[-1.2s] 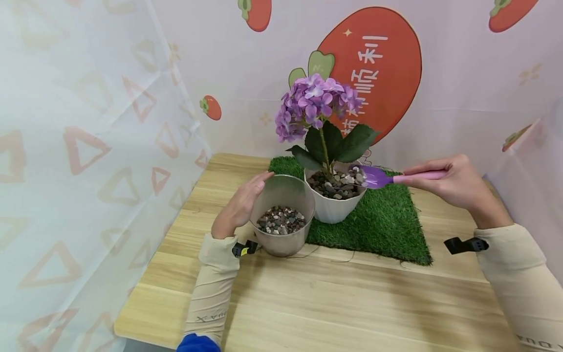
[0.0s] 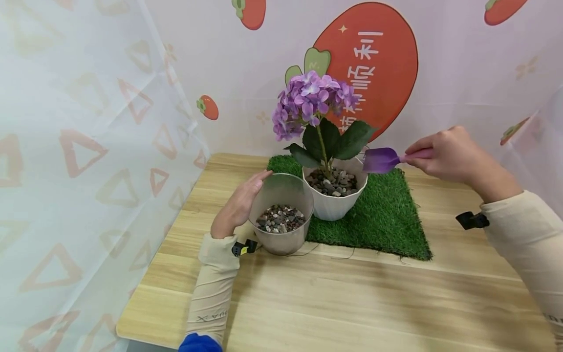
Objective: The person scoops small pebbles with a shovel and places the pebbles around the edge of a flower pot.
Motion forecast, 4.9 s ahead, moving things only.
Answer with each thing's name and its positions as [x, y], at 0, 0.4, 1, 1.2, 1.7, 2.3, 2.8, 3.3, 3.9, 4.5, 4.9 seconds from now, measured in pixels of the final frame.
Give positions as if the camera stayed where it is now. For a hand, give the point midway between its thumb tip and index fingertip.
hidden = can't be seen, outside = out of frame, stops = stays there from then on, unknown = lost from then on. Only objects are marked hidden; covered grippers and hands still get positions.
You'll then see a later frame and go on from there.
purple shovel with pink handle: [393, 159] [387, 164] [362, 171] [346, 174] [313, 188] [293, 210] [291, 219] [289, 221] [278, 212] [282, 203] [292, 198]
right hand: [402, 162] [395, 167] [373, 174] [357, 178] [321, 189] [300, 203] [292, 215] [287, 217] [277, 211] [289, 199] [304, 192]

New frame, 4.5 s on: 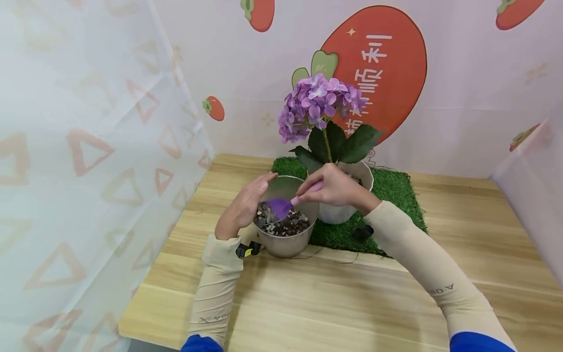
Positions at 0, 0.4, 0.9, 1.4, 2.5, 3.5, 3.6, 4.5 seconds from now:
purple shovel with pink handle: [287, 205] [297, 201] [315, 193] [347, 178] [360, 187] [442, 176] [445, 181] [449, 213]
right hand: [293, 201] [309, 195] [332, 188] [365, 174] [365, 184] [452, 181] [455, 185] [453, 215]

